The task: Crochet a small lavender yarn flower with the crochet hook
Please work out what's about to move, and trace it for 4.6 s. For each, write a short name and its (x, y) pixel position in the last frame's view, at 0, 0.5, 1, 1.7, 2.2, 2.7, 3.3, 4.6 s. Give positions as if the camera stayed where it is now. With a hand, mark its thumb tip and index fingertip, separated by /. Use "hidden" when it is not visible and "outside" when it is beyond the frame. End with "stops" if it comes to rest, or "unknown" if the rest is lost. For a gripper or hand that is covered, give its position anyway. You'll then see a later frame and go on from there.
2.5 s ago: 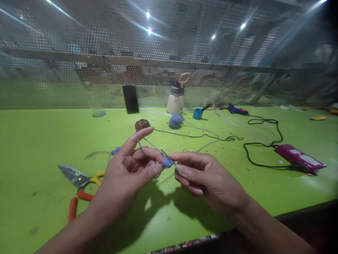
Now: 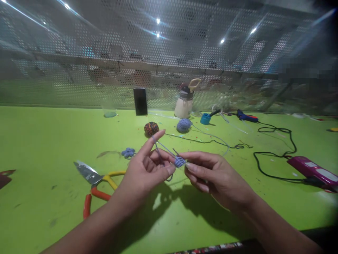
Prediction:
green-handled crochet hook: (185, 162) (181, 163) (181, 158) (181, 161) (179, 158) (183, 159) (182, 162) (188, 166)
unfinished lavender crochet flower: (180, 162) (175, 163) (177, 159) (179, 165) (180, 165) (182, 165) (181, 166) (182, 171)
left hand: (179, 164)/(164, 131) (177, 164)/(163, 128) (176, 160)/(160, 127) (183, 170)/(169, 138) (184, 172)/(166, 133) (180, 169)/(167, 129) (181, 167)/(169, 135) (183, 170)/(171, 140)
right hand: (186, 167)/(178, 158) (179, 167)/(171, 160) (181, 162)/(176, 154) (184, 168)/(177, 154) (183, 167)/(177, 155) (187, 166)/(179, 156) (185, 169)/(176, 158) (183, 171)/(184, 173)

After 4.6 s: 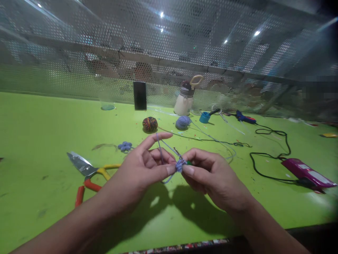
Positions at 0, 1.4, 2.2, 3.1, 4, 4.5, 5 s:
green-handled crochet hook: (186, 162) (182, 161) (182, 160) (183, 156) (181, 158) (182, 158) (184, 158)
unfinished lavender crochet flower: (180, 166) (180, 166) (178, 163) (179, 161) (176, 159) (175, 157) (178, 158)
left hand: (181, 165)/(170, 135) (182, 165)/(172, 136) (178, 165)/(172, 134) (179, 163)/(161, 133) (178, 159)/(162, 134) (177, 157)/(164, 131) (176, 158)/(158, 119)
right hand: (181, 166)/(181, 168) (179, 166)/(180, 167) (177, 164)/(178, 163) (180, 163)/(180, 165) (182, 164)/(174, 148) (181, 165)/(175, 147) (182, 165)/(176, 144)

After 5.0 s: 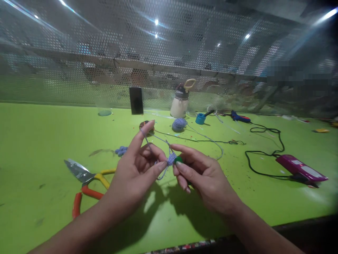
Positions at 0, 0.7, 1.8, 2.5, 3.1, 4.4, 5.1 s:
green-handled crochet hook: (177, 159) (177, 159) (177, 160) (182, 175) (184, 189) (186, 176) (185, 180)
unfinished lavender crochet flower: (172, 159) (171, 162) (170, 162) (177, 180) (180, 190) (178, 176) (179, 180)
left hand: (169, 160)/(152, 123) (172, 162)/(162, 133) (170, 161)/(164, 134) (175, 173)/(181, 139) (180, 181)/(188, 155) (176, 177)/(174, 145) (174, 179)/(177, 146)
right hand: (175, 166)/(170, 146) (178, 167)/(170, 150) (179, 169)/(171, 156) (194, 180)/(175, 175) (207, 191)/(180, 190) (188, 188)/(182, 172) (195, 190)/(180, 179)

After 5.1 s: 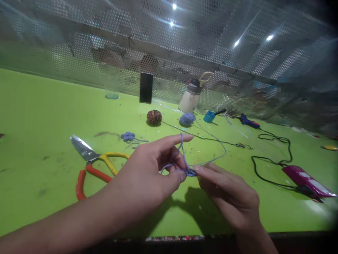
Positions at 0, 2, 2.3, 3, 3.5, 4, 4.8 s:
green-handled crochet hook: (196, 174) (203, 176) (202, 178) (200, 181) (190, 173) (196, 175) (196, 173)
unfinished lavender crochet flower: (191, 172) (182, 174) (181, 175) (180, 176) (185, 173) (191, 175) (191, 172)
left hand: (189, 171)/(192, 137) (179, 169)/(183, 143) (180, 169)/(182, 145) (180, 170)/(183, 152) (185, 169)/(185, 151) (192, 171)/(188, 143) (181, 164)/(190, 142)
right hand: (204, 185)/(195, 171) (200, 189)/(187, 171) unknown

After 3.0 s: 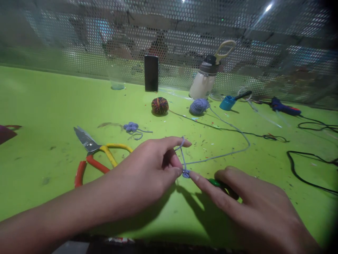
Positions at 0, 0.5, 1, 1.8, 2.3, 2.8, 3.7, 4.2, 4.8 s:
green-handled crochet hook: (211, 181) (198, 171) (206, 176) (206, 173) (207, 177) (213, 179) (219, 183) stops
unfinished lavender crochet flower: (186, 174) (191, 170) (198, 175) (199, 171) (194, 172) (194, 174) (190, 171) stops
left hand: (185, 166)/(190, 144) (191, 166)/(193, 143) (199, 171)/(196, 133) (185, 160)/(198, 131) (186, 161)/(198, 133) (186, 159)/(198, 139) (184, 159)/(194, 139) (182, 158)/(193, 139) (185, 159)/(192, 141)
right hand: (214, 206)/(192, 175) (216, 191)/(194, 169) (222, 191)/(206, 178) (225, 196)/(205, 170) (220, 197)/(197, 174) (217, 195)/(194, 174) (206, 182)/(198, 187) (215, 192)/(193, 174) (213, 192)/(193, 172)

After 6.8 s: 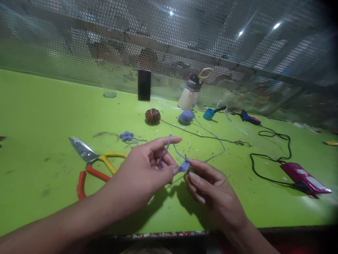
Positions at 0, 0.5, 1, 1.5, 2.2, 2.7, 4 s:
green-handled crochet hook: (190, 168) (195, 176) (201, 177) (201, 175) (200, 173) (183, 167) (190, 173)
left hand: (184, 167)/(179, 140) (180, 166)/(181, 141) (178, 163)/(180, 143) (173, 162)/(180, 143) (172, 161)/(181, 141) unknown
right hand: (191, 176)/(185, 162) (198, 189)/(184, 173) (192, 186)/(183, 175) (201, 187)/(183, 173) (199, 181)/(182, 163) (181, 174)/(176, 159) (209, 190)/(188, 175)

